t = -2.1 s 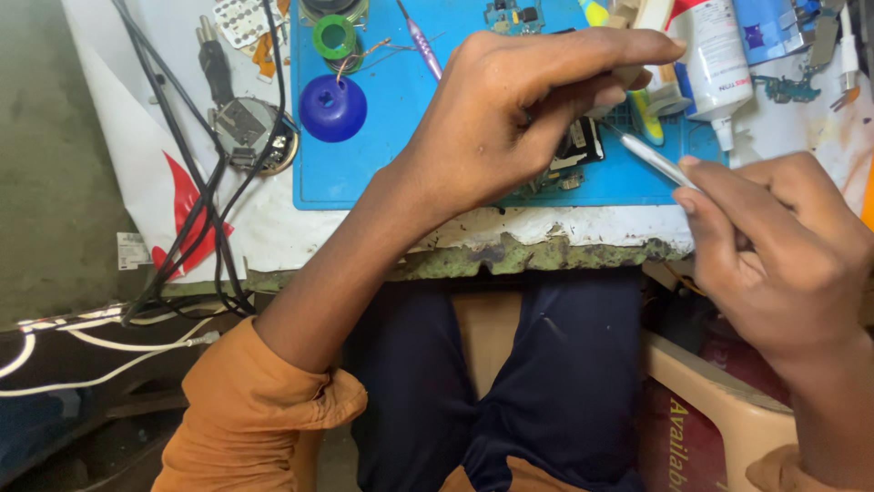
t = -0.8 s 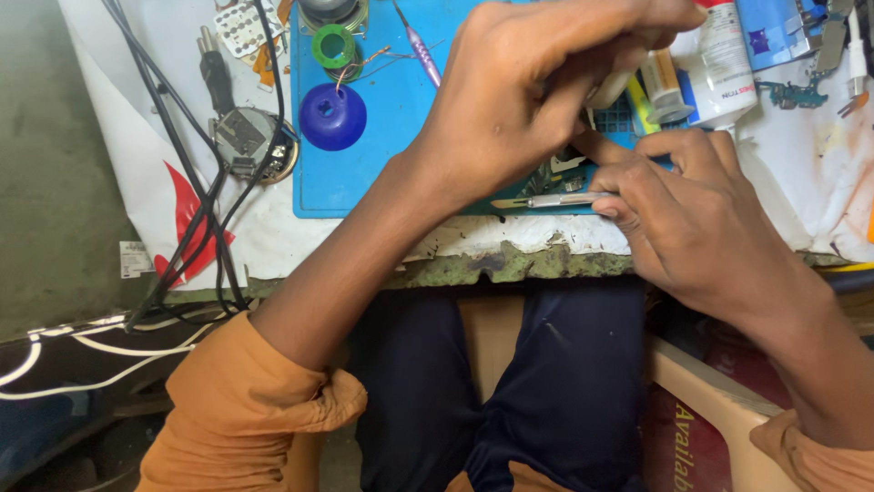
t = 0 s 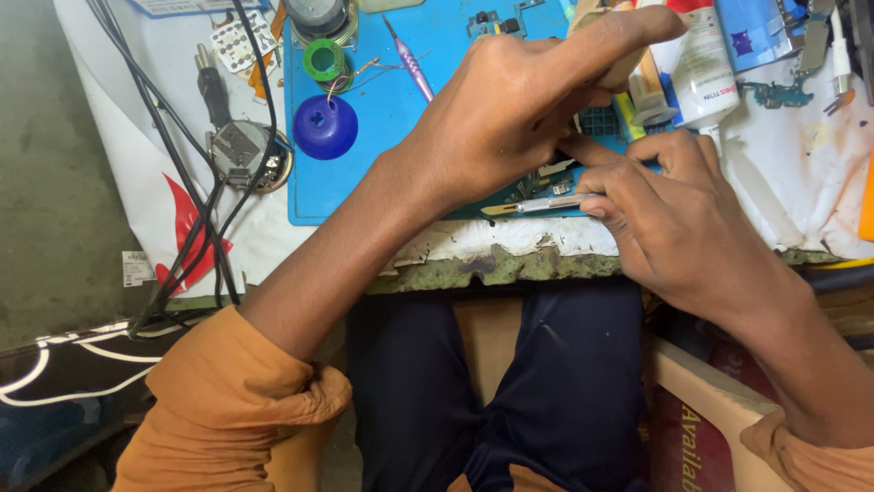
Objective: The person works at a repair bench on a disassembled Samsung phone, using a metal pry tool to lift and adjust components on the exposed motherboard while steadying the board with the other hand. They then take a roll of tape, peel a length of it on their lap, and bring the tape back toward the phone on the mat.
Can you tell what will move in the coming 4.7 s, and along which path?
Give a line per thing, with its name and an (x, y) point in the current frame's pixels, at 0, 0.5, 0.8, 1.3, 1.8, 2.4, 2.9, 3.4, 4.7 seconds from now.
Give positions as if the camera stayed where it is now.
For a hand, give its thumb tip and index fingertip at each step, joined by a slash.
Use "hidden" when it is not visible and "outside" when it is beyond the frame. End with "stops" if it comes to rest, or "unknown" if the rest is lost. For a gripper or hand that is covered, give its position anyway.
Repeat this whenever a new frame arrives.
silver metal scalpel tool: (576, 201) (571, 220) (582, 158) (580, 168) (578, 151) (644, 136) (663, 105) (682, 114) (675, 137)
roll of clear tape: (609, 44) (559, 28) (531, 19) (425, 255) (461, 261) (500, 301) hidden hidden hidden
left hand: (586, 122)/outside (611, 44)/(610, 33) (514, 107)/(562, 63) (470, 312)/(477, 281) (486, 304)/(497, 288) (527, 323)/(520, 310) (499, 196)/(513, 156) (518, 150)/(528, 125) (552, 140)/(544, 131)
right hand: (588, 200)/(586, 181) (582, 234)/(578, 209) (597, 166)/(579, 103) (584, 169)/(583, 146) (578, 160)/(571, 107) (643, 142)/(656, 116) (672, 132)/(663, 115) (670, 130)/(672, 105) (673, 150)/(665, 118)

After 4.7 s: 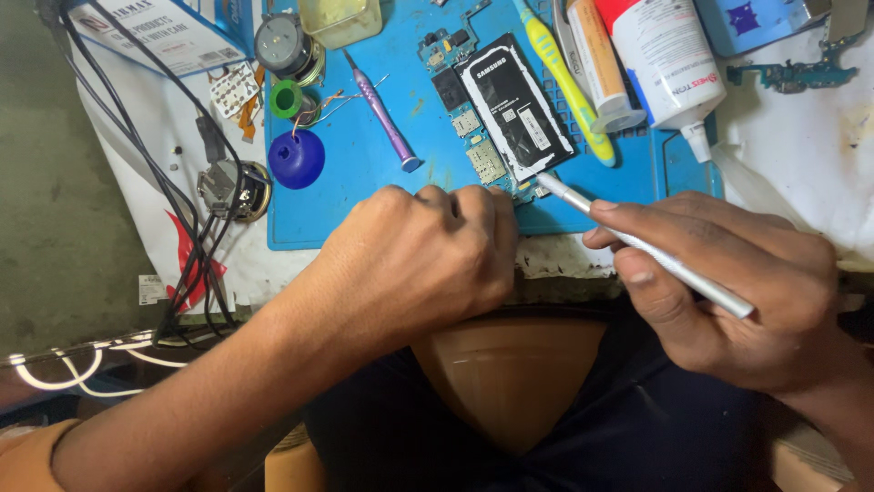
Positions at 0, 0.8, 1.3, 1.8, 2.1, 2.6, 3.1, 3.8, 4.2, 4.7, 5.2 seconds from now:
silver metal scalpel tool: (625, 232) (631, 227) (634, 226) (631, 220) (622, 217) (621, 219) (624, 222) (569, 199) (566, 199) (566, 196) (634, 173)
roll of clear tape: hidden hidden hidden (366, 295) (337, 238) (333, 225) stops
left hand: (466, 228)/(450, 220) (464, 218)/(448, 219) (453, 214)/(437, 215) (420, 196)/(415, 183) (388, 131)/(387, 88) (488, 236)/(471, 212) (502, 229)/(483, 216) (498, 221)/(487, 220) (490, 223)/(481, 199) (465, 235)/(498, 200) (450, 249)/(476, 199)
right hand: (623, 252)/(609, 204) (623, 248)/(608, 196) (627, 248)/(614, 198) (626, 244)/(611, 197) (621, 236)/(608, 188) (617, 246)/(604, 198) (621, 250)/(607, 205) (582, 262)/(549, 211) (588, 268)/(546, 220) (594, 269)/(550, 219) (622, 225)/(599, 188)

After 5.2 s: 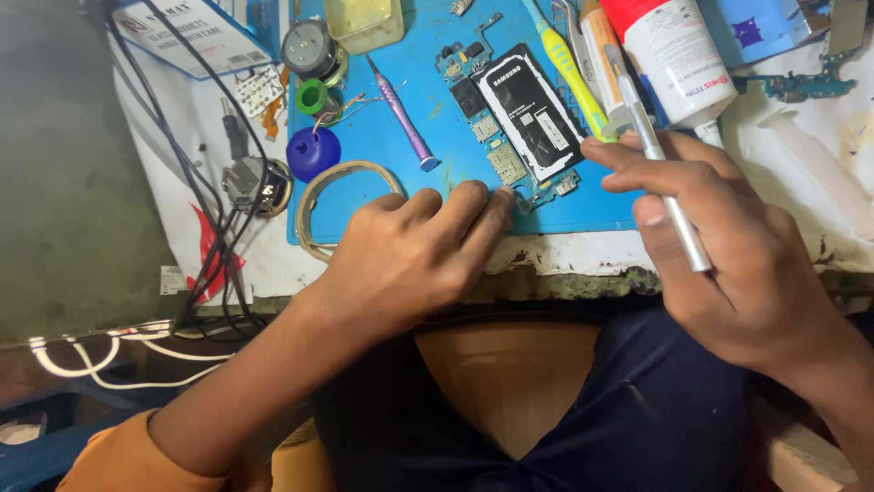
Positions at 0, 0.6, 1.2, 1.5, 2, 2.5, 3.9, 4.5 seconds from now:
silver metal scalpel tool: (655, 157) (645, 156) (615, 170) (599, 186) (613, 197) (619, 194) (585, 185) (567, 188)
left hand: (468, 238)/(496, 187) (477, 213)/(503, 178) (497, 231)/(499, 211) (531, 233)/(516, 212) (547, 237)/(520, 207) (546, 230)/(523, 216) (477, 226)/(501, 162) (478, 240)/(522, 204)
right hand: (644, 208)/(621, 173) (633, 201)/(613, 171) (607, 227)/(585, 194) (611, 254)/(570, 204) (622, 267)/(590, 216) (629, 267)/(599, 219) (629, 265)/(565, 211) (606, 268)/(546, 214)

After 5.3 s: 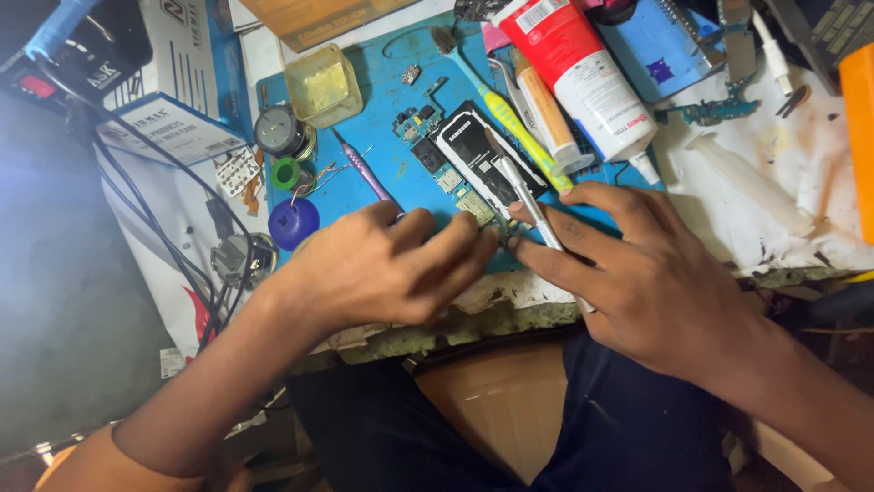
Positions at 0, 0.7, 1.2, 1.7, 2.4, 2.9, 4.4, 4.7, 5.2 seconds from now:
silver metal scalpel tool: (537, 217) (609, 287) (612, 303) (603, 300) (603, 300) (616, 295) (601, 232) (592, 232) (576, 243)
left hand: (449, 269)/(487, 228) (440, 240)/(475, 212) (431, 238)/(474, 206) (440, 248)/(472, 209) (451, 250)/(476, 224) (451, 249)/(472, 220) (446, 258)/(457, 228) (448, 246)/(450, 222) (441, 253)/(450, 220)
right hand: (591, 283)/(528, 244) (605, 311)/(590, 271) (621, 311)/(601, 283) (612, 310)/(591, 283) (609, 307)/(588, 283) (624, 299)/(605, 280) (607, 218)/(582, 211) (602, 220)/(574, 209) (580, 236)/(560, 218)

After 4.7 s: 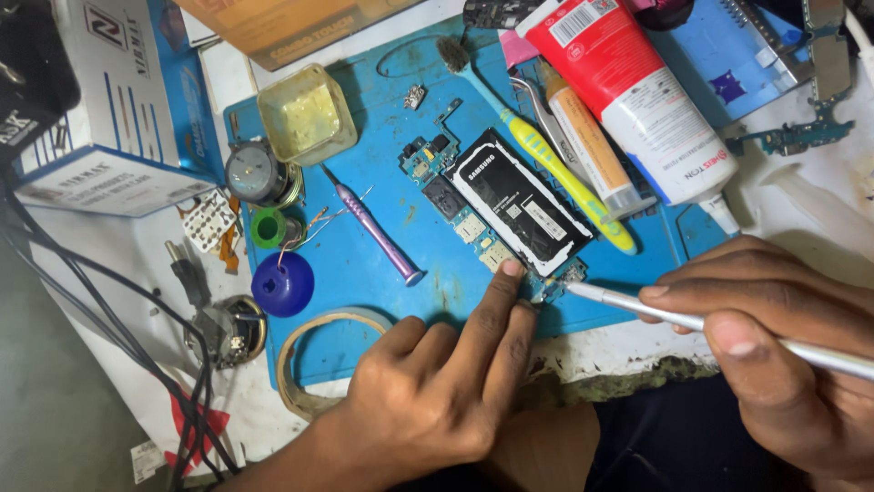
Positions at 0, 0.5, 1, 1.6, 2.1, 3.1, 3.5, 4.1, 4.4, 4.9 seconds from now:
silver metal scalpel tool: (703, 325) (676, 335) (670, 350) (671, 350) (675, 340) (690, 320) (689, 319) (676, 332) (668, 336) (652, 343)
left hand: (498, 330)/(501, 302) (488, 337)/(498, 298) (485, 333)/(499, 294) (485, 332)/(492, 295) (490, 328)/(490, 300) (465, 288)/(464, 258) (500, 329)/(508, 277) (498, 324)/(504, 291) (504, 319)/(503, 289) (504, 319)/(503, 289)
right hand: (722, 314)/(667, 287) (686, 329)/(646, 296) (664, 340)/(634, 308) (672, 336)/(640, 309) (680, 325)/(647, 294) (710, 316)/(671, 285) (710, 316)/(669, 284) (676, 324)/(647, 291) (667, 323)/(645, 294) (648, 336)/(630, 303)

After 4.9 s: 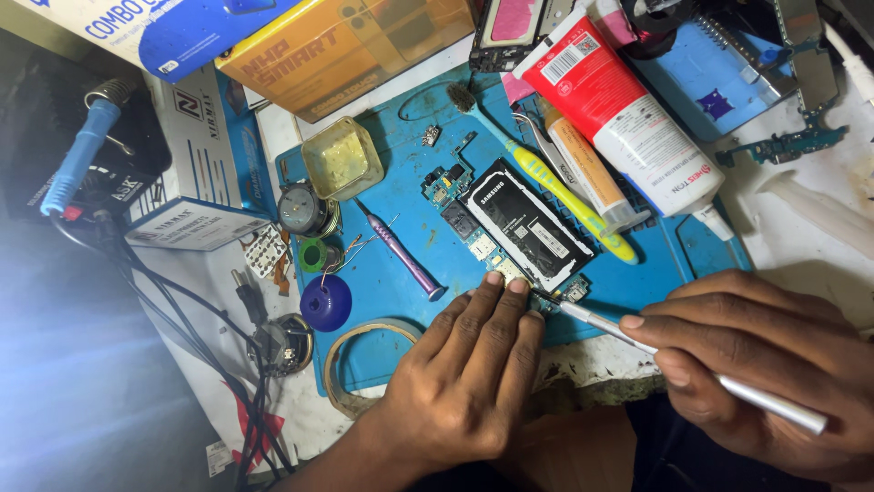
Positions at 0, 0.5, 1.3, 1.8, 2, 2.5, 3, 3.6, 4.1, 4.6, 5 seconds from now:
silver metal scalpel tool: (666, 355) (644, 388) (631, 396) (636, 396) (639, 395) (691, 384) (635, 356) (650, 375) (642, 386) (607, 357) (569, 322)
left hand: (525, 335)/(522, 307) (523, 337)/(520, 310) (519, 340)/(522, 311) (521, 345)/(525, 313) (524, 346)/(521, 316) (519, 344)/(519, 315) (465, 337)/(475, 294) (429, 278)/(401, 265) (383, 292)/(379, 252) (440, 325)/(424, 231) (426, 298)/(401, 233)
right hand: (662, 348)/(643, 317) (630, 383)/(625, 352) (615, 407)/(612, 365) (628, 404)/(628, 361) (633, 389)/(626, 356) (692, 374)/(670, 339) (640, 394)/(631, 338) (649, 369)/(644, 344) (631, 488)/(628, 373) (586, 435)/(584, 362) (572, 421)/(573, 356)

